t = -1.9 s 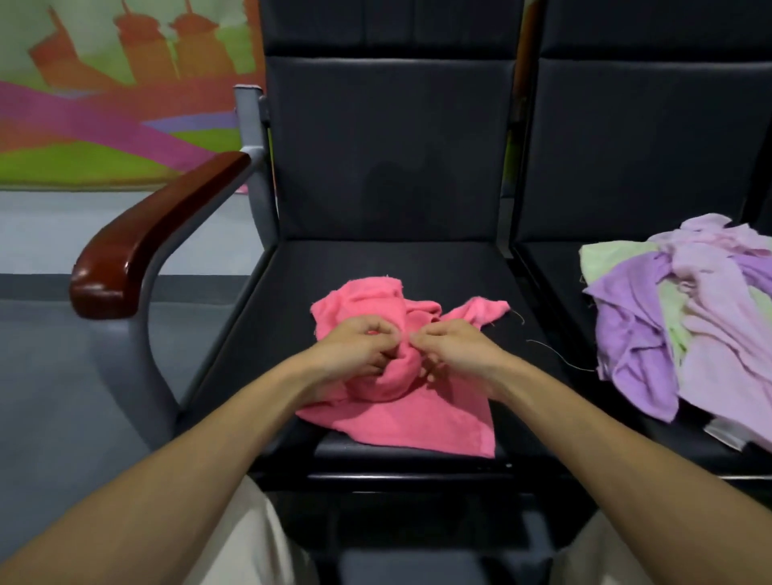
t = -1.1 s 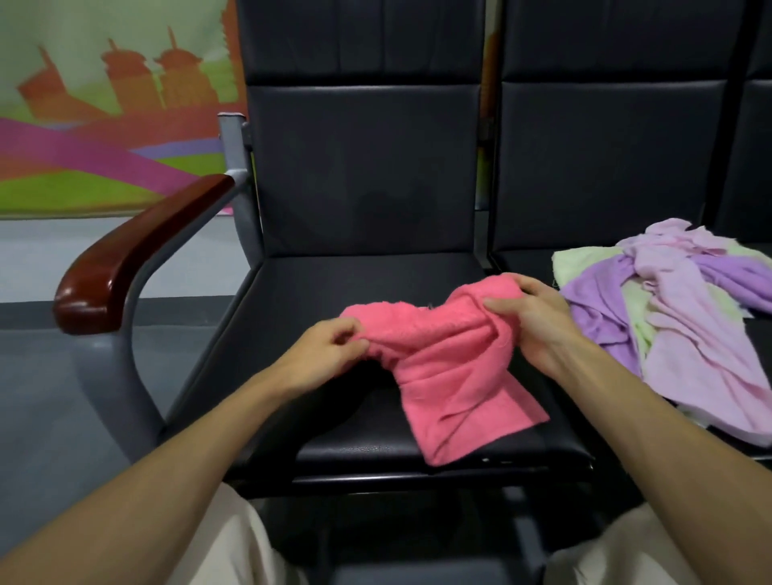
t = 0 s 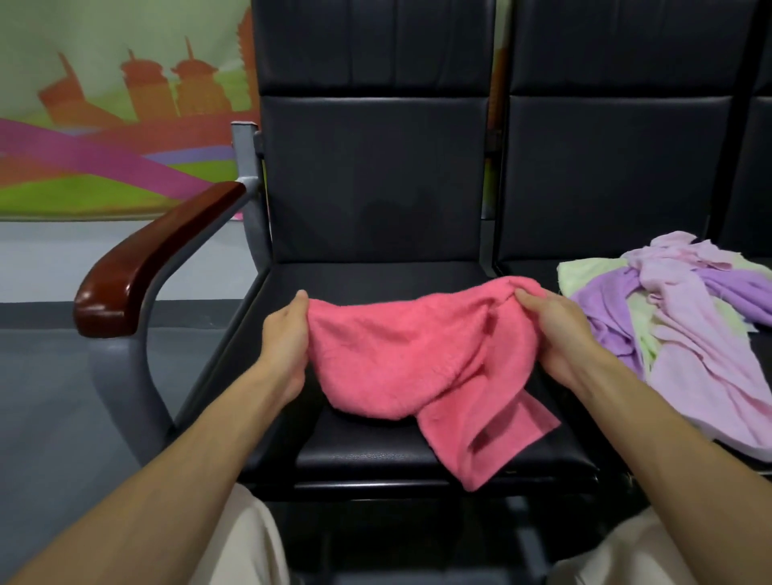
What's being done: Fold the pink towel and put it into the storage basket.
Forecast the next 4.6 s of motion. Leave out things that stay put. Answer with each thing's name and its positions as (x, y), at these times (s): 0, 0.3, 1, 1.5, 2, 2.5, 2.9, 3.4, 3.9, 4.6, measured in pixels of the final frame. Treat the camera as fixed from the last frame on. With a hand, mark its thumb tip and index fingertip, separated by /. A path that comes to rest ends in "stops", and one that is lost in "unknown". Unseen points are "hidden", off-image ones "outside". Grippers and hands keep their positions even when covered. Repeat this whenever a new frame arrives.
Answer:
bright pink towel: (432, 362) (428, 374) (413, 244) (419, 314) (408, 355) (402, 341) (387, 350) (379, 383) (355, 426) (348, 396)
left hand: (305, 289)/(326, 311) (296, 290)/(322, 296) (137, 0)/(175, 54) (200, 128)/(202, 27) (147, 70)/(181, 106) outside (100, 74)/(114, 83) (166, 194)/(175, 162) (107, 201)/(131, 209) (135, 239)/(165, 221)
right hand: (510, 295)/(501, 288) (500, 287)/(481, 296) outside (645, 23)/outside (671, 91)/(659, 76) (639, 100)/(663, 61) (681, 59)/(673, 59) (612, 179)/(591, 157) (544, 234)/(536, 236) (545, 236)/(527, 229)

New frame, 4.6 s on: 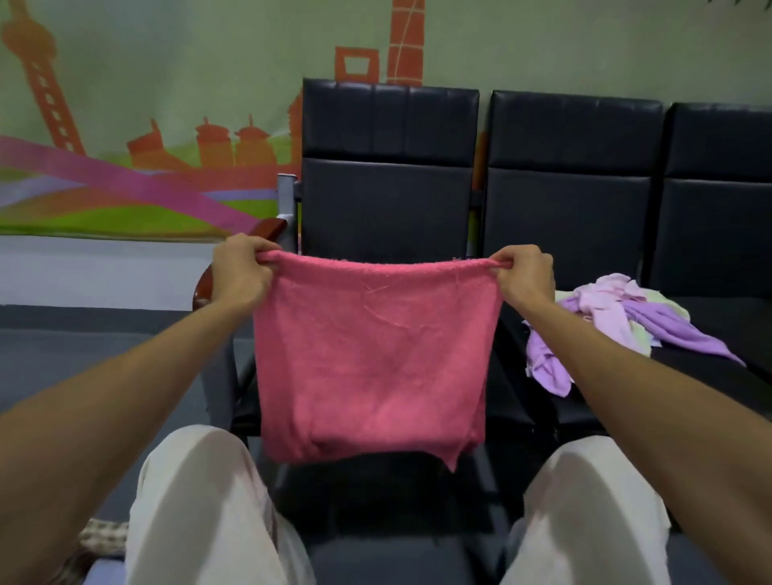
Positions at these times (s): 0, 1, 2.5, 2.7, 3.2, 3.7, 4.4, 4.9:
bright pink towel: (375, 356) (381, 386) (379, 347) (379, 346) (379, 350) (383, 353) (381, 374) (382, 361)
left hand: (264, 256)/(277, 247) (324, 307)/(318, 296) (364, 373)/(359, 370) (341, 382)/(340, 371) (308, 385)/(314, 381) (304, 377)/(312, 370) (299, 332)/(309, 333) (310, 311)/(316, 308)
right hand: (494, 267)/(485, 262) (444, 298)/(442, 297) (437, 380)/(447, 381) (448, 385)/(443, 379) (456, 392)/(463, 385) (464, 383)/(472, 374) (452, 352)/(454, 350) (443, 317)/(442, 318)

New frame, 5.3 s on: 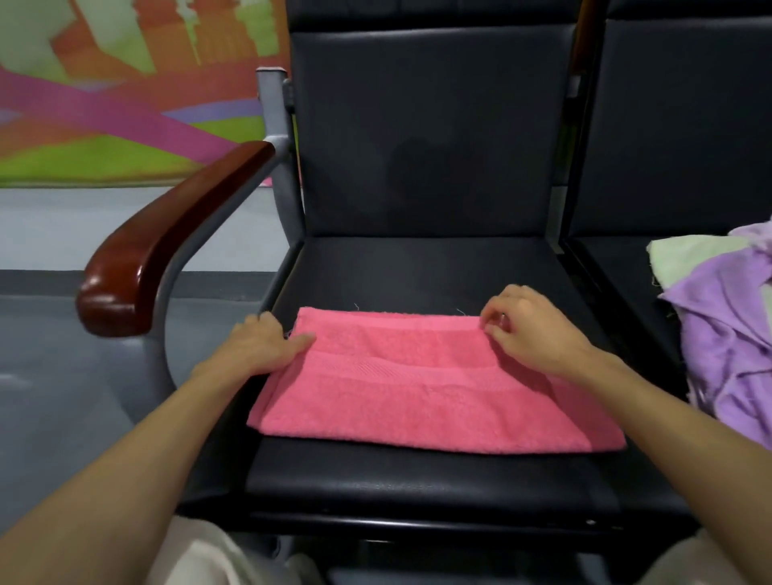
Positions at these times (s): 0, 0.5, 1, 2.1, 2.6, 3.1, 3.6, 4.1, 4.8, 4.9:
bright pink towel: (425, 384) (443, 374) (493, 376) (454, 373) (444, 371) (455, 389) (437, 376) (433, 372) (327, 335) (253, 347)
left hand: (308, 336)/(268, 346) (354, 333)/(359, 340) (535, 306)/(541, 306) (454, 424)/(432, 401) (391, 431)/(401, 395) (404, 374)/(419, 371) (405, 372)/(377, 353) (399, 361)/(359, 364) (245, 324)/(206, 332) (123, 331)/(103, 347)
right hand: (490, 324)/(482, 324) (513, 355)/(511, 352) (643, 343)/(622, 336) (493, 392)/(476, 351) (510, 482)/(493, 406) (546, 421)/(521, 394) (493, 383)/(500, 380) (473, 361)/(474, 355) (344, 383)/(367, 386) (244, 386)/(271, 400)

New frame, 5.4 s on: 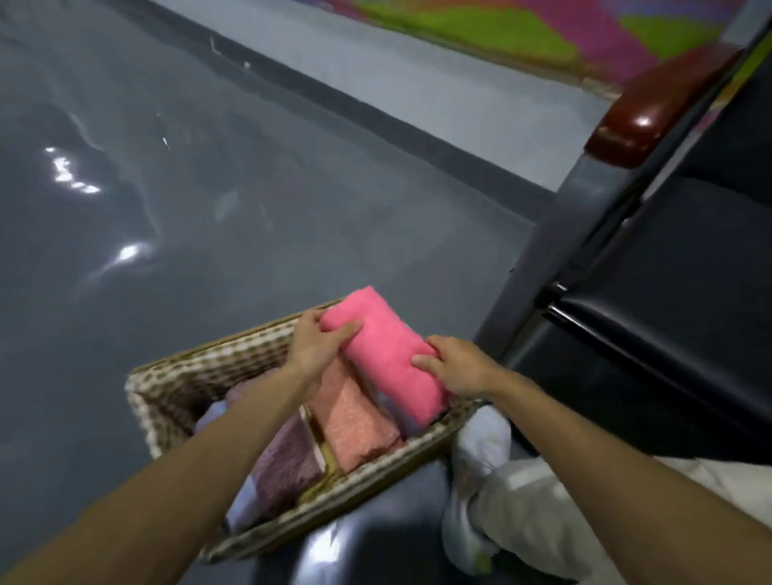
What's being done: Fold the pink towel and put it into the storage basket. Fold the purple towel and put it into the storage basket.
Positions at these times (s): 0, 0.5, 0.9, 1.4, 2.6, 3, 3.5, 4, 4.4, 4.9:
bright pink towel: (386, 352) (386, 385) (394, 385) (394, 385) hidden hidden hidden hidden hidden hidden
left hand: (362, 325)/(347, 320) (371, 355)/(355, 345) (418, 332)/(419, 312) outside outside outside outside outside outside outside
right hand: (409, 359)/(420, 367) (406, 396)/(407, 377) (500, 354)/(494, 353) outside outside outside outside outside outside outside

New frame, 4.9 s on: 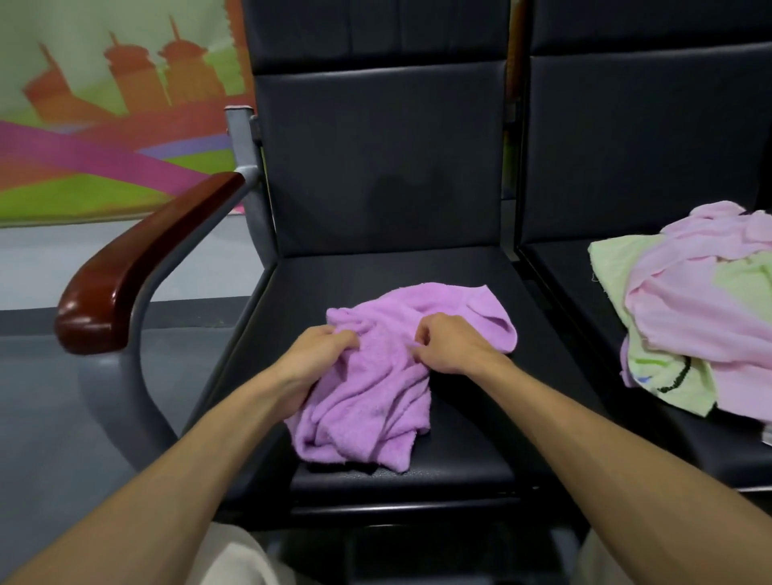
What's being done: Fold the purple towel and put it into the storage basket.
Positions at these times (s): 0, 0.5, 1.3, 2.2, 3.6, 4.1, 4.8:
purple towel: (384, 368) (412, 377) (434, 403) (428, 367) (412, 326) (381, 341) (309, 334)
left hand: (359, 344)/(357, 350) (354, 302)/(367, 305) (338, 385)/(330, 399) (302, 291)/(320, 289) outside (37, 72)/outside outside
right hand: (416, 347)/(428, 353) (490, 311)/(504, 303) (484, 342)/(510, 354) (542, 291)/(532, 278) outside outside outside

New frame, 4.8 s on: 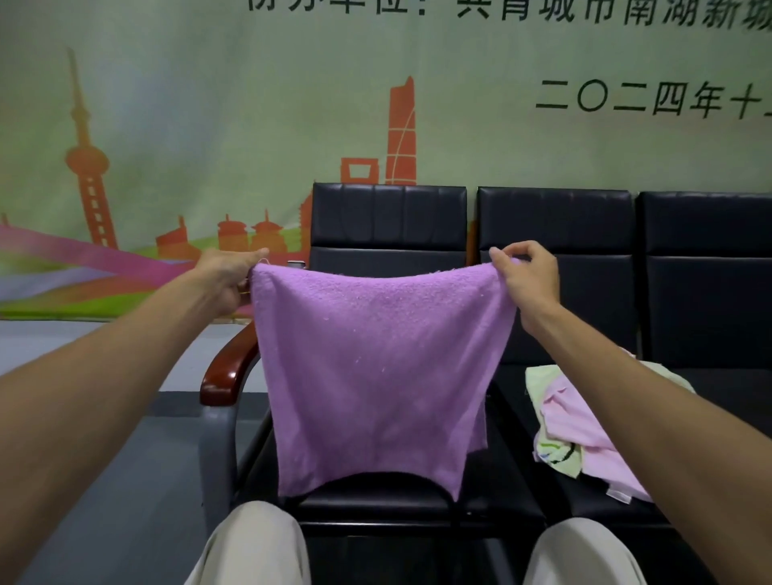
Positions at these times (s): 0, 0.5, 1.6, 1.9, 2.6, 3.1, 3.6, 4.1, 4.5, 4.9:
purple towel: (376, 374) (381, 376) (388, 415) (391, 452) (391, 463) (384, 436) stops
left hand: (272, 255)/(265, 266) (277, 263)/(273, 260) (287, 281)/(285, 287) (316, 351)/(315, 356) (339, 381)/(336, 364) (344, 453)/(338, 448) (322, 469)/(320, 467) (327, 433)/(328, 438) (315, 441)/(325, 433) (311, 455)/(306, 458)
right hand: (494, 249)/(500, 251) (487, 268)/(482, 264) (490, 277)/(497, 279) (469, 347)/(468, 348) (451, 385)/(450, 370) (441, 452)/(445, 452) (463, 513)/(449, 479) (442, 492)/(446, 465) (471, 467)/(453, 455) (463, 472)/(468, 464)

